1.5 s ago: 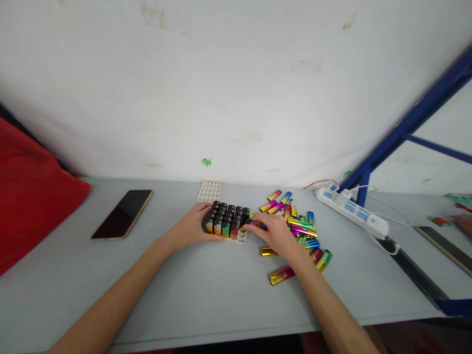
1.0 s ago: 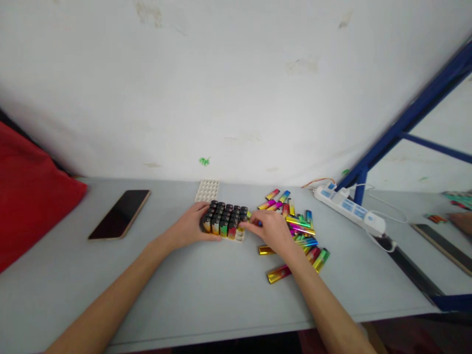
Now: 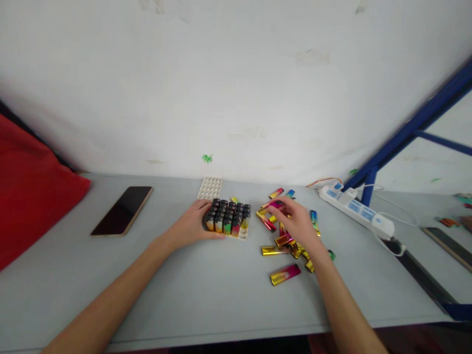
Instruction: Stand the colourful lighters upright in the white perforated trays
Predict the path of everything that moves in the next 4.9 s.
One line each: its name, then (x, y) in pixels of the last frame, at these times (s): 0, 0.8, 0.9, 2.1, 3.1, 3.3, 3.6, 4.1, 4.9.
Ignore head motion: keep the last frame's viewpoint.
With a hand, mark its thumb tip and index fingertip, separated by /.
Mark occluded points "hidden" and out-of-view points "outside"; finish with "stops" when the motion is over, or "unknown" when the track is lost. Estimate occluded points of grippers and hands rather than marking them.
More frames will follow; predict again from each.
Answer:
magenta and gold lighter: (271, 208) (270, 213) (270, 214) (252, 220) (246, 224) stops
blue and gold lighter: (314, 218) (314, 218) (314, 218) (314, 218) (314, 218) (314, 218) (315, 213) (275, 204) (259, 212)
right hand: (266, 206)/(267, 206) (259, 207)/(270, 224) (259, 208)/(265, 222) (248, 222)/(249, 222) (296, 196)/(294, 199) (313, 207)/(320, 206) (310, 207)/(310, 211) (265, 196)/(268, 211) (256, 211)/(257, 222)

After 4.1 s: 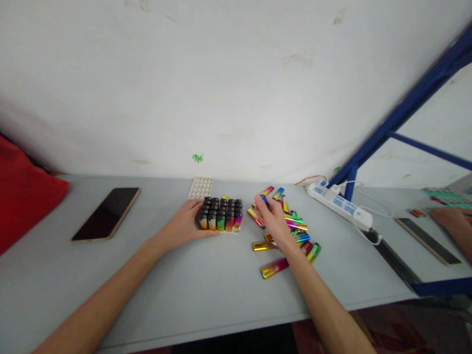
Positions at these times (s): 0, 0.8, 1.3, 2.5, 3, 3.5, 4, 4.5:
white perforated tray filled with lighters: (221, 218) (220, 219) (220, 219) (231, 192) stops
white perforated tray: (201, 188) (201, 188) (201, 188) hidden (195, 209) (232, 223) (236, 216) (236, 221)
blue and gold lighter: (264, 202) (248, 210) (241, 223) (245, 195) (245, 191) stops
silver and gold lighter: hidden hidden hidden hidden hidden (284, 201) (280, 196) (260, 206)
left hand: (217, 233)/(211, 206) (218, 233)/(212, 207) (218, 234)/(213, 206) (226, 202)/(214, 185) (195, 232)/(192, 223) (214, 236)/(224, 225) (223, 228)/(222, 210) (224, 237)/(222, 212)
right hand: (255, 194)/(258, 209) (246, 209)/(248, 219) (237, 228)/(242, 231) (254, 214)/(254, 204) (279, 204)/(278, 200) (285, 203)/(286, 200) (275, 194)/(275, 192) (257, 199)/(267, 218)

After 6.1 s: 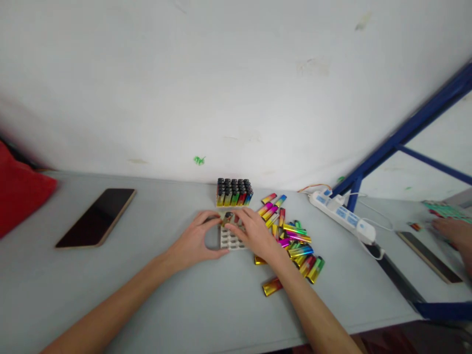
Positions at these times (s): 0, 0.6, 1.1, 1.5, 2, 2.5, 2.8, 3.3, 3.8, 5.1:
blue and gold lighter: (280, 202) (281, 193) (263, 205) (252, 218) (249, 219) (234, 229) (229, 224) (223, 223) stops
magenta and gold lighter: (265, 208) (265, 208) (265, 208) (265, 208) (265, 208) (265, 208) (265, 208) (265, 208) (264, 210) (254, 212)
right hand: (229, 220)/(231, 217) (282, 197)/(283, 192) (253, 198)/(257, 213) (250, 201)/(250, 226) (248, 201)/(244, 224) (230, 221)/(233, 225) (229, 223)/(228, 222) (228, 219)/(233, 224) (267, 204)/(262, 201) (254, 202)/(251, 199)

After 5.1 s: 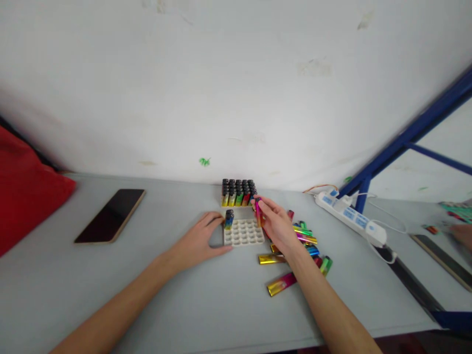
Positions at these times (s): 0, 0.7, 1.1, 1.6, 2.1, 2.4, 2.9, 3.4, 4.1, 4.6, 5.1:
magenta and gold lighter: (258, 211) (257, 216) (257, 217) (255, 220) (243, 226) (233, 227) (229, 224) stops
red and gold lighter: (291, 214) (291, 214) (291, 214) (291, 214) (291, 214) (291, 214) (290, 215) (289, 215) (269, 213) (256, 215) (240, 223)
right hand: (258, 201)/(255, 199) (247, 210)/(254, 225) (247, 212)/(255, 224) (244, 217)/(252, 228) (237, 219)/(243, 230) (230, 228)/(231, 229) (261, 206)/(260, 211) (285, 210)/(289, 205) (263, 196)/(266, 213) (246, 207)/(246, 222) (239, 217)/(239, 224)

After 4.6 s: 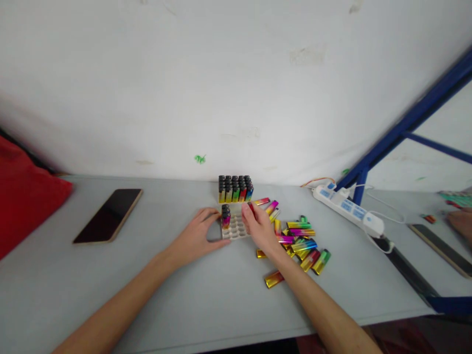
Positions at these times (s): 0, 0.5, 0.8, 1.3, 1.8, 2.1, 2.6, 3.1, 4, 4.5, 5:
white perforated tray: (239, 226) (238, 228) (233, 232) (235, 228) (236, 221) (237, 219) (235, 215) (237, 216) stops
red and gold lighter: (251, 210) (235, 219) (229, 227) (226, 226) (223, 220) stops
silver and gold lighter: (262, 254) (262, 254) (262, 254) (262, 254) (262, 254) (262, 254) (262, 254) (267, 251) (266, 203) (260, 209) hidden
left hand: (230, 239)/(227, 219) (230, 240)/(228, 219) (230, 240)/(227, 221) (229, 240)/(227, 220) (224, 234)/(222, 216) (223, 231)/(220, 213) (224, 230)/(219, 210) (226, 230)/(219, 211) (230, 231)/(219, 215) (231, 231)/(220, 219) (230, 232)/(218, 220)
right hand: (242, 203)/(243, 218) (235, 213)/(236, 220) (228, 229)/(226, 228) (224, 228)/(236, 228) (271, 202)/(277, 199) (263, 201)/(272, 200) (263, 197)/(264, 194) (267, 244)/(266, 239) (267, 195)/(267, 194) (260, 192)/(259, 205) unknown

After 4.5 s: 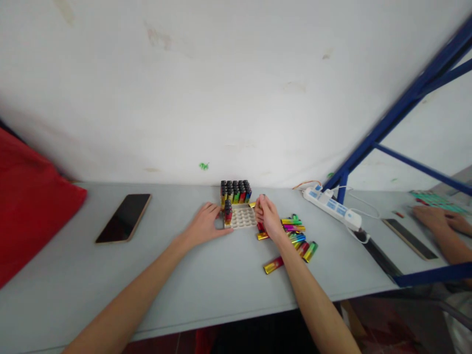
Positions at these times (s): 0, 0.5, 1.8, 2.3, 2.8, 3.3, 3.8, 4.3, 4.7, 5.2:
silver and gold lighter: (260, 208) hidden (242, 219) (228, 220) (228, 224) stops
green and gold lighter: (295, 218) (295, 218) (295, 218) hidden hidden hidden (296, 223) (308, 211) (273, 194) (246, 210)

